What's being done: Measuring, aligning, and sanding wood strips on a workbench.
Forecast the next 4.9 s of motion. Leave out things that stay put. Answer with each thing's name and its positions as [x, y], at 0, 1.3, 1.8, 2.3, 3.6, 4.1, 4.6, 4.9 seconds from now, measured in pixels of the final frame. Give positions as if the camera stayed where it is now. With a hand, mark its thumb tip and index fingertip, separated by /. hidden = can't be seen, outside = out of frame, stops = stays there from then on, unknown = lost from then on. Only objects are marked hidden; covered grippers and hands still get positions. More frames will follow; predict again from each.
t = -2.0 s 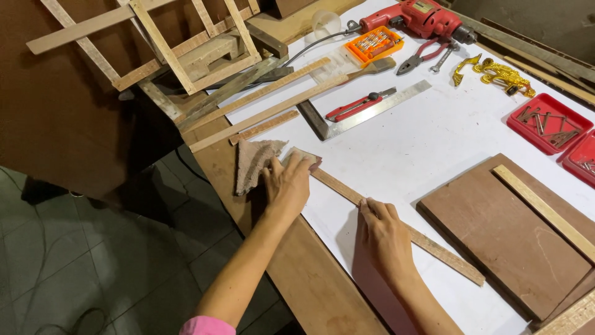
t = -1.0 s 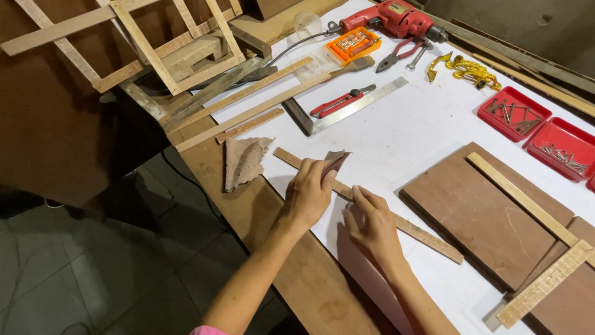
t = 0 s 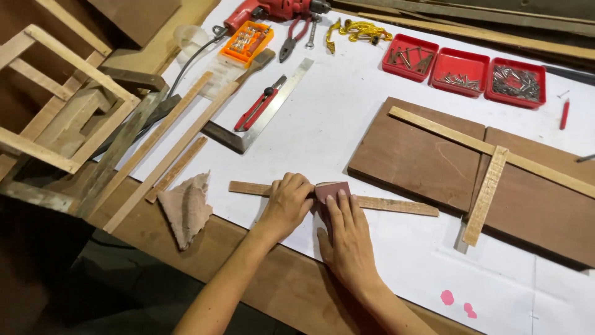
long wooden strip: [333, 199] [330, 188] [343, 169] stops
folded maroon sandpaper: [333, 197] [353, 186] [366, 164] [390, 165] [438, 164] [402, 165] [374, 163] [419, 161]
left hand: [312, 203]/[313, 191] [310, 187]/[323, 179] [342, 171]/[338, 166] [341, 172]/[340, 168] stops
right hand: [322, 233]/[331, 197] [343, 217]/[344, 187] [358, 188]/[358, 163] [388, 186]/[380, 163] [438, 185]/[426, 161] [409, 190]/[389, 162] [386, 186]/[368, 161] [426, 188]/[406, 160]

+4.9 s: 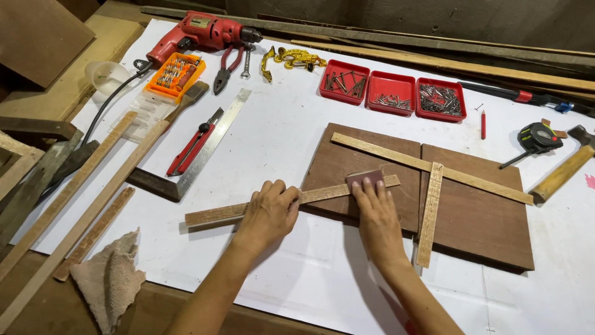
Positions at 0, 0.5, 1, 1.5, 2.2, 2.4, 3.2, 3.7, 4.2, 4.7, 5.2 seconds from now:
long wooden strip: [294, 199] [294, 199] [292, 199] [290, 202] [291, 201] [291, 202] [289, 202] [288, 204] [288, 203] [288, 202] [273, 205]
folded maroon sandpaper: [366, 184] [319, 190] [384, 180] [334, 188] [325, 190] [370, 182] [352, 186] [318, 194] [379, 179] [361, 183] [318, 188]
left hand: [295, 204]/[296, 201] [295, 202]/[294, 196] [295, 205]/[293, 202] [287, 199]/[293, 200] [287, 199]/[294, 199] [289, 198]/[294, 201] [288, 206]/[293, 207] [288, 207]/[294, 206] [288, 208]/[293, 207] [289, 210]/[294, 209] [277, 205]/[281, 203]
right hand: [376, 209]/[354, 184] [325, 215]/[310, 193] [388, 200]/[374, 177] [340, 210]/[324, 187] [330, 212]/[316, 190] [374, 202]/[359, 178] [364, 208]/[342, 181] [323, 216]/[309, 194] [386, 199]/[369, 176] [365, 202]/[349, 181] [325, 210]/[311, 186]

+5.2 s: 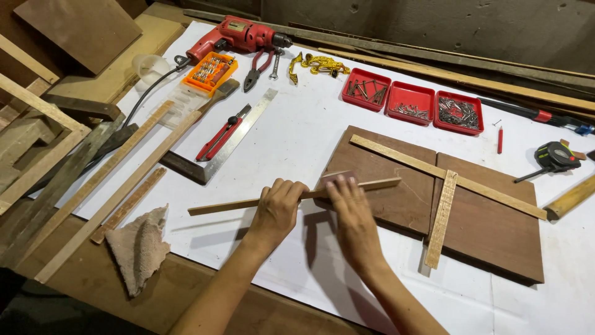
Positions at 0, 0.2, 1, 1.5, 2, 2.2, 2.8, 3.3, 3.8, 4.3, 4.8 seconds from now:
folded maroon sandpaper: [339, 184] [323, 187] [330, 187] [368, 179] [348, 184] [376, 180] [352, 182] [321, 191] [375, 175] [332, 185] [375, 180]
left hand: [299, 196]/[303, 195] [290, 200]/[298, 197] [289, 200]/[300, 199] [287, 198]/[295, 200] [293, 202]/[297, 204] [291, 203]/[297, 204] [295, 203]/[300, 203] [287, 204]/[298, 199] [291, 203]/[298, 204] [289, 203]/[298, 202] [286, 204]/[297, 203]
right hand: [344, 207]/[334, 181] [322, 213]/[314, 186] [326, 213]/[321, 188] [371, 195]/[360, 175] [356, 203]/[340, 181] [378, 196]/[367, 173] [354, 200]/[340, 180] [315, 215]/[308, 191] [375, 191]/[362, 171] [327, 211]/[319, 186] [375, 197]/[364, 176]

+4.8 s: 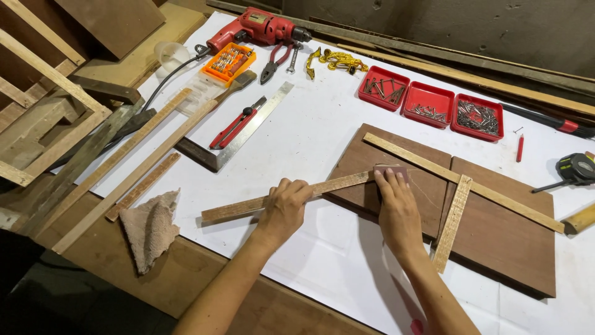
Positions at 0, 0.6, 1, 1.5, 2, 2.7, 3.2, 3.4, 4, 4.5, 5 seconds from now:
long wooden strip: [304, 193] [299, 194] [299, 193] [271, 191] [214, 188] [151, 168] [145, 166] [146, 166] [150, 160] stops
folded maroon sandpaper: [390, 178] [339, 213] [353, 221] stops
short reddish wooden strip: [143, 186] [143, 186] [143, 186] [143, 186] [143, 186] [143, 186] [143, 186] [143, 186] [143, 186] [143, 186] [155, 176]
left hand: [299, 196]/[310, 196] [298, 198]/[304, 199] [290, 196]/[302, 195] [259, 200]/[269, 195] [198, 198]/[206, 187] [139, 176]/[146, 162] [137, 170]/[143, 158] [135, 170]/[143, 158] [132, 173]/[139, 157] [141, 182]/[149, 172] [153, 196]/[151, 188]
right hand: [390, 195]/[380, 173] [325, 247]/[325, 220] [324, 200]/[316, 180] [295, 186]/[277, 180] [233, 177]/[201, 174] [160, 150]/[127, 149] [155, 150]/[128, 145] [155, 153]/[131, 145] [154, 151]/[126, 144] [155, 164]/[138, 159] [162, 182]/[145, 164]

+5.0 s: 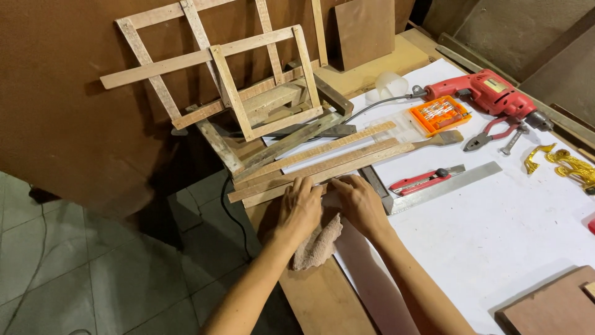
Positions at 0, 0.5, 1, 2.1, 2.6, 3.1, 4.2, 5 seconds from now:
short reddish wooden strip: [324, 187] [338, 193] [408, 228] outside outside outside outside outside
left hand: [314, 203]/[315, 196] [318, 201]/[324, 193] [377, 222]/[392, 211] outside outside outside outside outside
right hand: [335, 202]/[333, 180] [351, 196]/[347, 186] [414, 231]/[404, 215] outside outside outside outside outside

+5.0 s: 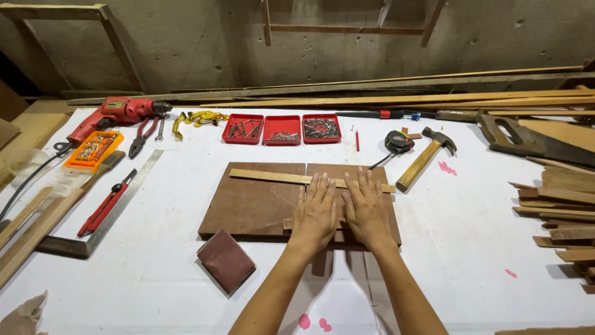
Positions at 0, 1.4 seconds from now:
left hand: [336, 205]/[332, 180] [335, 186]/[329, 164]

